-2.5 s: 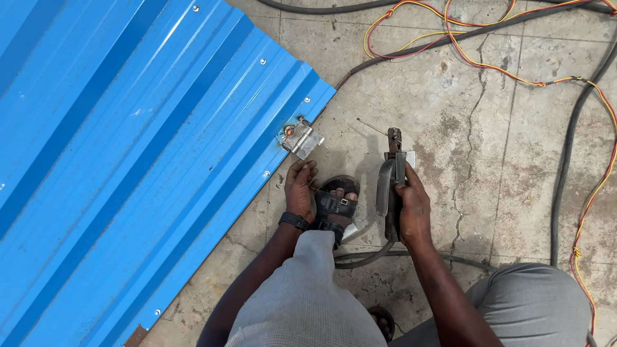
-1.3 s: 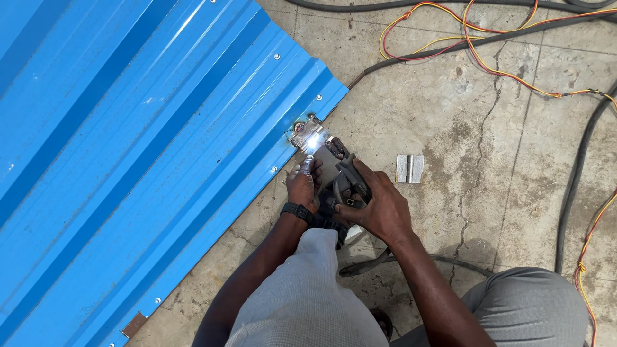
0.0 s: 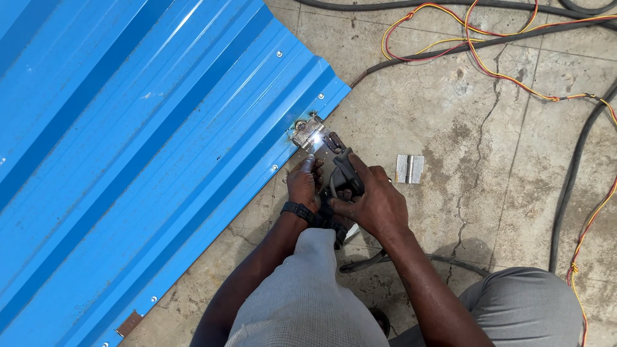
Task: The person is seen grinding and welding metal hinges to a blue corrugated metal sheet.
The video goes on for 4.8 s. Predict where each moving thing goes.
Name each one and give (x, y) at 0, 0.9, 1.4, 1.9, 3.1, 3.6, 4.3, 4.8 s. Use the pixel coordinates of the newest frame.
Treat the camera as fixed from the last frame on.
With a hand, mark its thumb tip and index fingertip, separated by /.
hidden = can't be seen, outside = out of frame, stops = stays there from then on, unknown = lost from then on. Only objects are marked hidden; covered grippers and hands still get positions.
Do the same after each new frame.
black welding electrode holder: (349, 171) (463, 165) (514, 205) (491, 183) (364, 189) (335, 231) (302, 279) (228, 315)
silver metal hinge: (410, 169) (410, 169) (406, 172) (399, 160) outside (197, 310) (165, 299) (132, 317)
left hand: (310, 156)/(316, 159) (352, 179)/(354, 175) (394, 192)/(403, 155) (388, 180)/(382, 137) outside (202, 293)/(205, 286) (172, 284)/(179, 276) (145, 297)/(155, 296)
right hand: (333, 208)/(355, 156) (431, 180)/(480, 150) (504, 204)/(530, 191) (491, 175)/(505, 166) (348, 200)/(344, 181) unknown

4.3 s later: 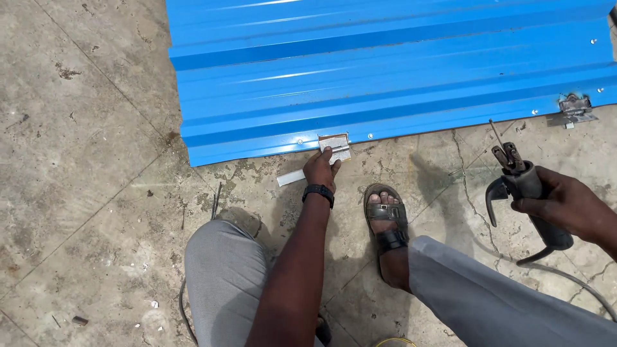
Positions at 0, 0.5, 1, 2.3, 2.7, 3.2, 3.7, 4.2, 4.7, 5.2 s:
black welding electrode holder: (526, 191) (419, 188) (428, 165) (401, 170) (389, 166) (382, 165) stops
silver metal hinge: (335, 149) (340, 130) (343, 137) (345, 137) (347, 136) stops
left hand: (327, 147)/(325, 149) (312, 137)/(309, 145) (317, 141)/(314, 147) (329, 139)/(327, 145) stops
right hand: (515, 206)/(517, 190) (425, 212)/(422, 183) (433, 185)/(442, 151) (411, 173)/(412, 145) (371, 190)/(400, 139) (364, 191)/(393, 140) (363, 191)/(391, 140) stops

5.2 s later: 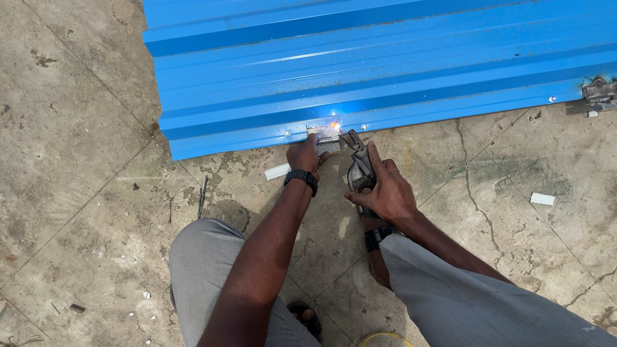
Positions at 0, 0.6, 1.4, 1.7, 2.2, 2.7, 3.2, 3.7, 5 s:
black welding electrode holder: (364, 168) (378, 162) (394, 159) (412, 144) (424, 144) (364, 106) (321, 167) (320, 163) (324, 161)
silver metal hinge: (324, 140) (321, 140) (304, 140) (306, 142) (304, 141) (300, 125) stops
left hand: (314, 135)/(317, 140) (319, 135)/(318, 140) (316, 138)/(318, 141) (317, 139)/(319, 140) (316, 138)/(317, 139) (312, 146)/(304, 159) (226, 122)/(222, 124) stops
right hand: (347, 198)/(375, 142) (352, 192)/(390, 137) (389, 178)/(389, 159) (401, 159)/(407, 145) (410, 162)/(424, 138) (358, 131)/(360, 105) (316, 184)/(321, 164) (317, 181)/(322, 158) (319, 178)/(325, 156)

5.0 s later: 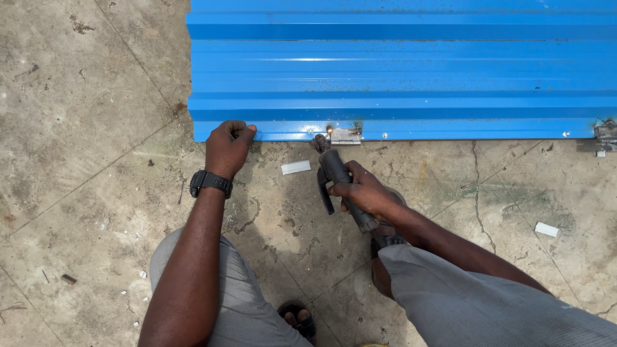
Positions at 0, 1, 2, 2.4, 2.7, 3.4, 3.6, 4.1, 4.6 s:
left hand: (252, 128)/(245, 129) (253, 127)/(245, 129) (248, 128)/(241, 130) (240, 124)/(229, 123) (242, 126)/(229, 123) (245, 128)/(231, 124) stops

